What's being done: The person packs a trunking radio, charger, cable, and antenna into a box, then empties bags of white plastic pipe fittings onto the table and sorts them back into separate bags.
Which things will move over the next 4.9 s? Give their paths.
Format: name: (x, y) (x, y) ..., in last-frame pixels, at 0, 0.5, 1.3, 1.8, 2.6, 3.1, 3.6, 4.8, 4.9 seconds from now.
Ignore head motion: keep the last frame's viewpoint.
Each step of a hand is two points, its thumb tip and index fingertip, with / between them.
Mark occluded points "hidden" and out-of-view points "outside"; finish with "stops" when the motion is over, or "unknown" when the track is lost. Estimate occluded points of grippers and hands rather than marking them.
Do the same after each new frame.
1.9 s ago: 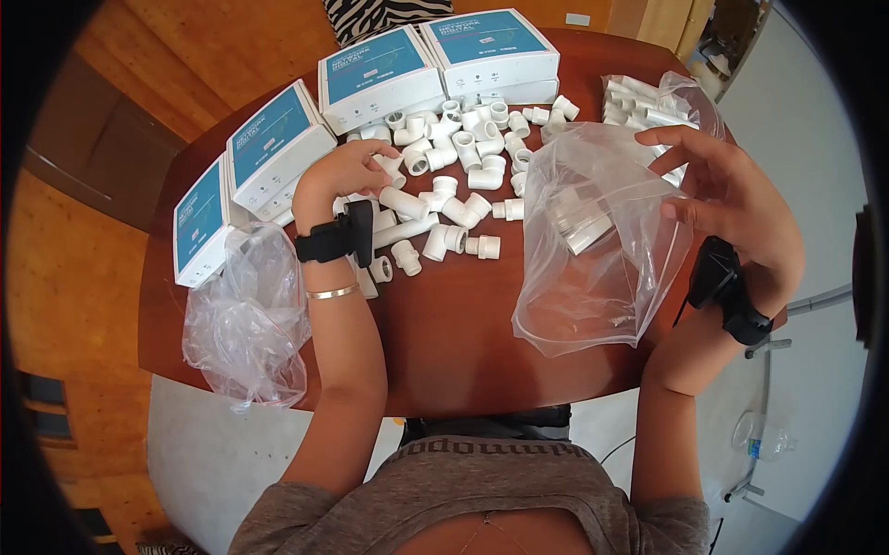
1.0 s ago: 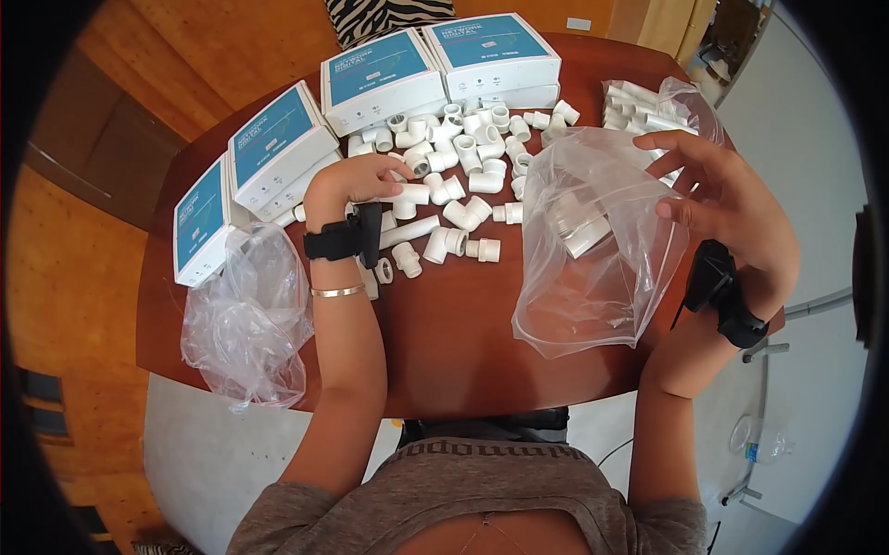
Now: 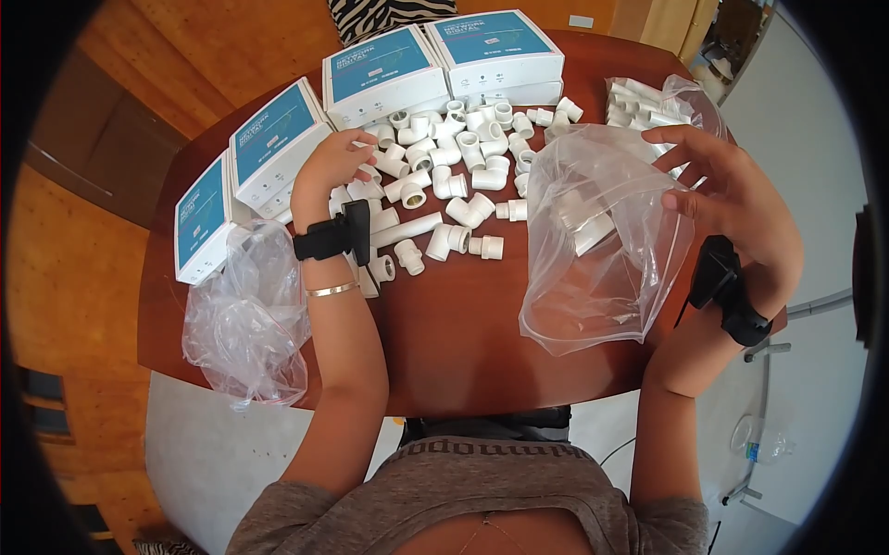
clear plastic bag with fittings: (606, 236) (602, 237) (569, 216) (570, 205) (619, 214) (626, 215) (606, 215) (602, 223) (607, 223)
clear bag of straight white pipes: (663, 108) (663, 108) (663, 108) (663, 108) (663, 108) (663, 108) (663, 108) (663, 108) (675, 147)
straight white pipe: (408, 229) (408, 229) (408, 229) (408, 229) (408, 229) (408, 229) (418, 190) (717, 127) (695, 137)
white elbow fitting: (365, 146) (405, 122) hidden hidden hidden hidden hidden hidden hidden
left hand: (370, 149)/(375, 143) (426, 132)/(429, 125) (570, 247)/(572, 231) (591, 264)/(606, 232) (352, 205)/(357, 168) (397, 224)/(398, 183) (434, 189)/(433, 159) (713, 137)/(715, 119) (690, 135)/(696, 123)
right hand: (668, 200)/(652, 141) (665, 190)/(649, 136) (591, 192)/(565, 139) (586, 218)/(557, 184) (618, 209)/(594, 188) (630, 203)/(604, 179) (623, 205)/(597, 181) (627, 191)/(618, 187) (632, 192)/(622, 188)

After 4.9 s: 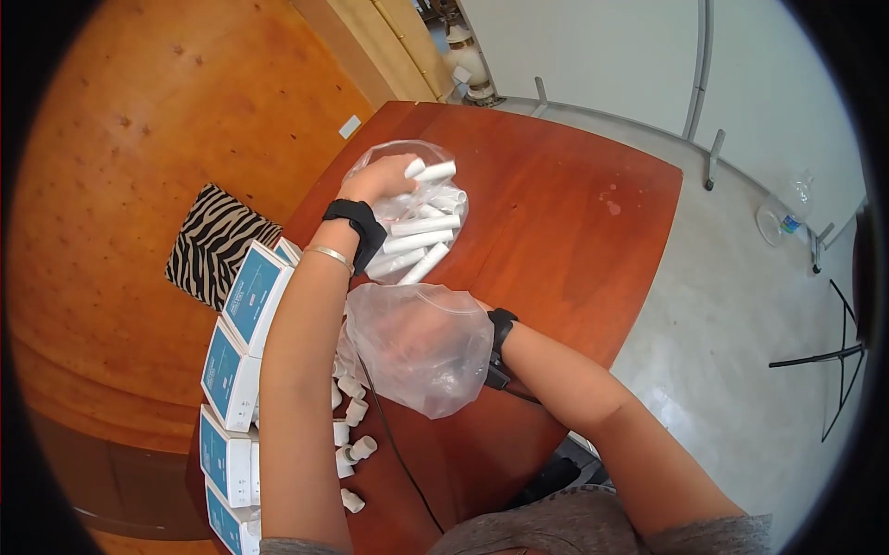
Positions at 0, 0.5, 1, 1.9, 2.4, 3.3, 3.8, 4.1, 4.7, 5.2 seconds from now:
clear plastic bag with fittings: (420, 348) (416, 349) (414, 350) (413, 351) (412, 348) (413, 335) (405, 336) stops
clear bag of straight white pipes: (417, 215) (395, 229) (396, 229) (394, 231) (364, 220) (368, 208) stops
left hand: (418, 186)/(417, 164) (365, 212)/(358, 195) (384, 173)/(363, 186) (391, 209)/(379, 217) (347, 239)/(341, 230) (278, 487)/(284, 492) (311, 501)/(317, 485) (321, 491)/(322, 482) (322, 490)/(321, 480) (257, 510)/(240, 505)
right hand: (414, 304)/(404, 310) (414, 308)/(404, 315) (417, 310)/(406, 317) (416, 311)/(403, 318) (407, 312)/(396, 318) (383, 321)/(376, 319) (375, 331)/(368, 329) (377, 333)/(368, 331) (380, 338)/(372, 335) (379, 342)/(369, 337)

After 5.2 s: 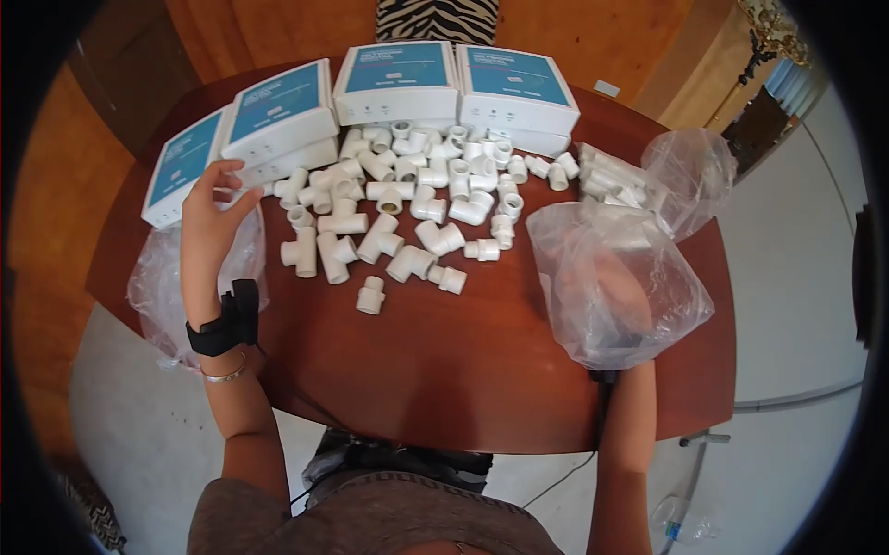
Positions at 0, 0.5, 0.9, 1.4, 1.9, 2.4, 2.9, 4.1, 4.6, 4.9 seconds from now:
clear plastic bag with fittings: (617, 284) (616, 282) (617, 280) (617, 279) (608, 291) (628, 314) (611, 286) (512, 331) (482, 333) (489, 314)
clear bag of straight white pipes: (653, 182) (653, 182) (653, 182) (653, 182) (653, 182) (674, 208) (644, 171) (653, 216) stops
straight white pipe: (265, 190) (265, 190) (255, 199) (212, 194) (645, 149) (741, 167) (653, 190) hidden hidden hidden
left hand: (263, 194)/(250, 168) (247, 258)/(237, 198) (264, 211)/(251, 183) (246, 189)/(243, 176) (639, 192)/(656, 147) (741, 186)/(734, 163) (654, 145)/(651, 116) (457, 366)/(420, 342) (452, 408)/(424, 377) (461, 428)/(464, 359)
right hand: (605, 260)/(592, 243) (607, 261)/(594, 244) (607, 267)/(594, 247) (605, 268)/(593, 247) (622, 260)/(606, 238) (606, 268)/(591, 248) (616, 269)/(600, 246) (555, 290)/(550, 282) (512, 337)/(512, 293) (563, 294)/(561, 255)

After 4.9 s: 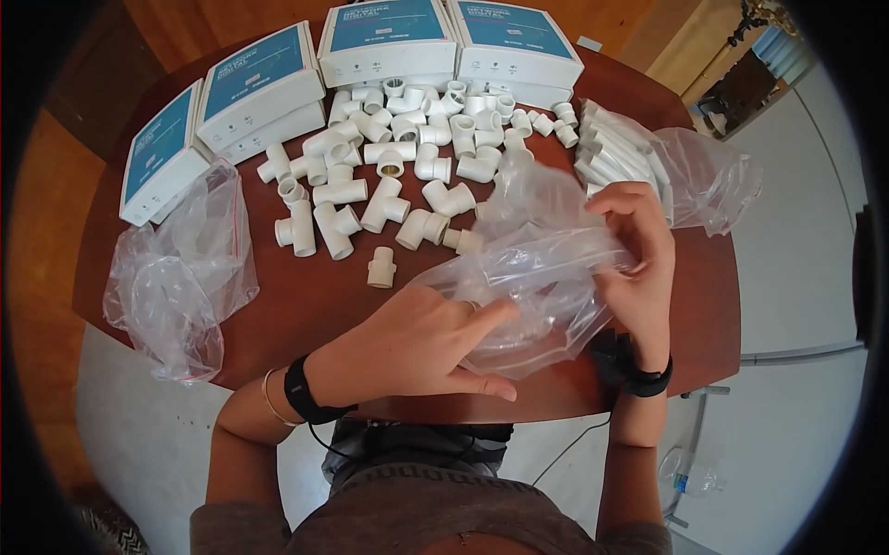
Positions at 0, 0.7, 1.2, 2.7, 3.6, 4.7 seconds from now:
clear plastic bag with fittings: (525, 277) (520, 282) (514, 288) (479, 302) stops
white tee fitting: (274, 162) (274, 162) (274, 162) (274, 162) (274, 162) (270, 198)
left hand: (508, 404)/(499, 328) (494, 388)/(503, 286) (464, 401)/(477, 345) (306, 262)/(313, 216) (300, 258)/(291, 196) (273, 216)/(273, 180)
right hand: (598, 252)/(598, 212) (587, 248)/(581, 220) (569, 263)/(545, 221) (528, 272)/(519, 239) (527, 277)/(518, 239) (526, 277)/(516, 247)

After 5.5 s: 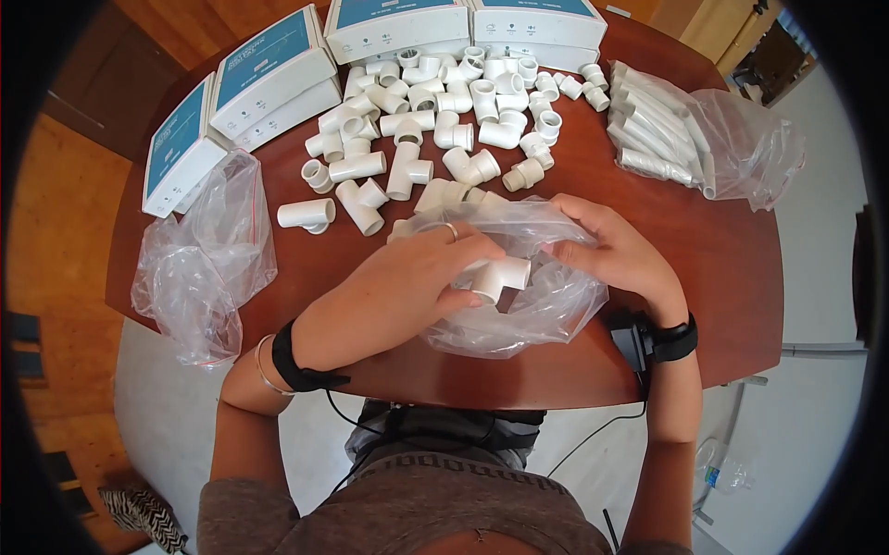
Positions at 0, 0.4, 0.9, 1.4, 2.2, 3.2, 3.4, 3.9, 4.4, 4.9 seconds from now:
clear plastic bag with fittings: (517, 280) (509, 281) (514, 285) (499, 285) (503, 284) (500, 286) (502, 286) (502, 286) (491, 332) (486, 319)
white tee fitting: (500, 276) (490, 285) (493, 308) (280, 155) (295, 179) stops
white threaded fitting: (317, 176) (317, 176) (317, 176) (317, 176) (317, 176) (317, 176) (317, 176) (317, 176) (349, 155) (364, 177)
left hand: (479, 301)/(505, 255) (439, 313)/(493, 272) (459, 322)/(480, 291) (267, 168)/(265, 150) (260, 165)/(257, 142) unknown
right hand: (549, 252)/(537, 227) (546, 253)/(537, 231) (547, 259)/(538, 235) (548, 254)/(542, 226) (552, 252)/(539, 222) (550, 252)/(541, 218) (551, 256)/(538, 220) (552, 256)/(540, 233) (539, 295)/(523, 267) (534, 285)/(523, 262)

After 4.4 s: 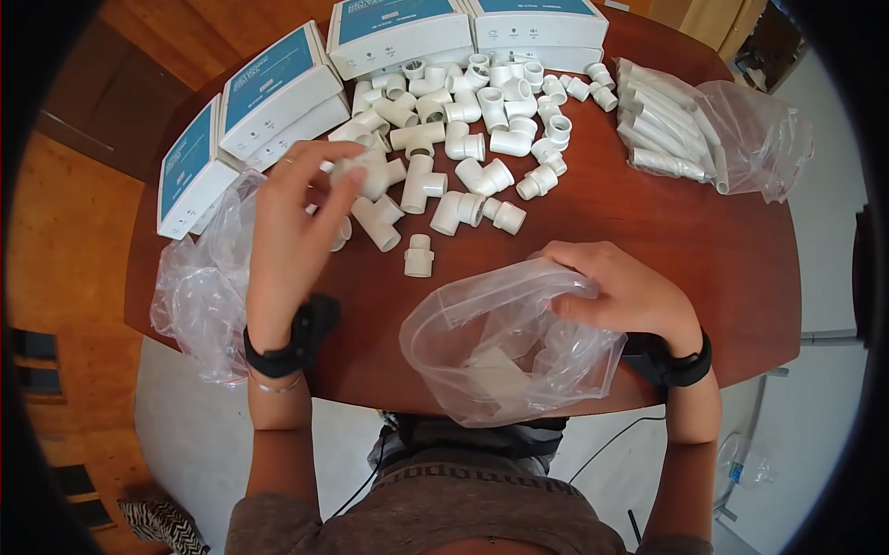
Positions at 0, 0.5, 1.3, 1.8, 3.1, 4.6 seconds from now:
clear plastic bag with fittings: (511, 343) (506, 331) (509, 332) (512, 331) (520, 305) (535, 344)
white threaded fitting: (361, 173) (378, 195) (326, 193) hidden (319, 193) (319, 193)
white threaded elbow fitting: (463, 143) (463, 143) (463, 143) (464, 144) (497, 318) (500, 257)
left hand: (362, 185)/(360, 158) (388, 207)/(384, 186) (331, 194)/(327, 179) (459, 157)/(471, 125) (452, 383)/(514, 258) (470, 333)/(511, 275)
right hand: (558, 304)/(540, 277) (552, 295)/(541, 271) (554, 293)/(542, 271) (555, 288)/(543, 268) (595, 180)/(581, 157) (511, 260)/(492, 213)

